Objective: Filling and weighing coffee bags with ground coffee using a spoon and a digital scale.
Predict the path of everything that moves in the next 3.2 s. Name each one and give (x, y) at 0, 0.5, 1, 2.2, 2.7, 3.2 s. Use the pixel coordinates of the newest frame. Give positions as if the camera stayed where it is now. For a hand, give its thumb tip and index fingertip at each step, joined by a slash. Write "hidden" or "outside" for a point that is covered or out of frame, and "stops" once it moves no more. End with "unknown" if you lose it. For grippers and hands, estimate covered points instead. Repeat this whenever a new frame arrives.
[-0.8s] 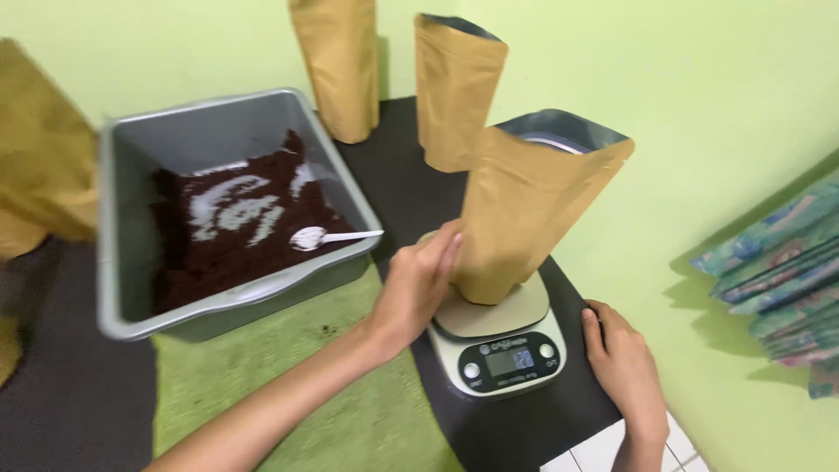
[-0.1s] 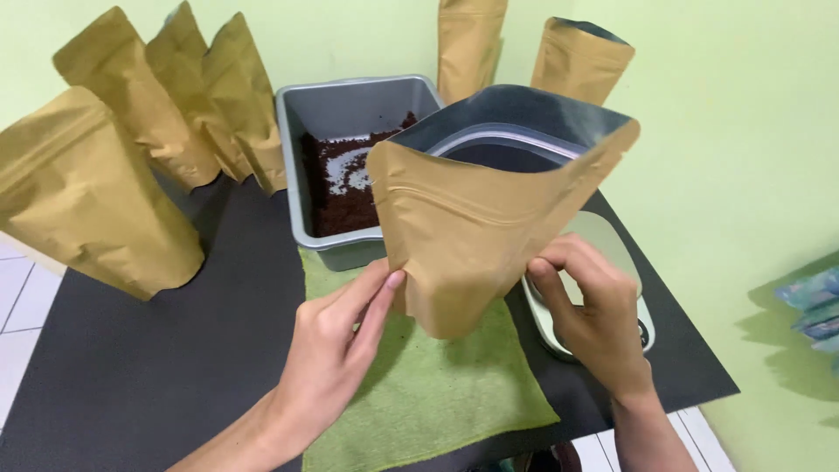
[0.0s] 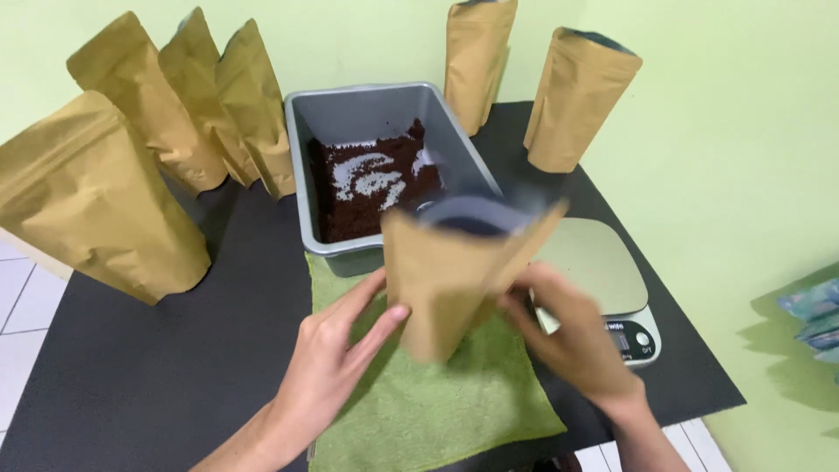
open brown kraft coffee pouch: (459, 273) (460, 285) (604, 224) (611, 210) stops
left hand: (403, 321)/(392, 266) (416, 331)/(412, 278) (539, 263)/(554, 264) unknown
right hand: (503, 304)/(502, 294) (500, 318)/(489, 297) (622, 268)/(625, 273) (684, 320)/(677, 346) (686, 320)/(679, 351) (690, 309)/(680, 306)

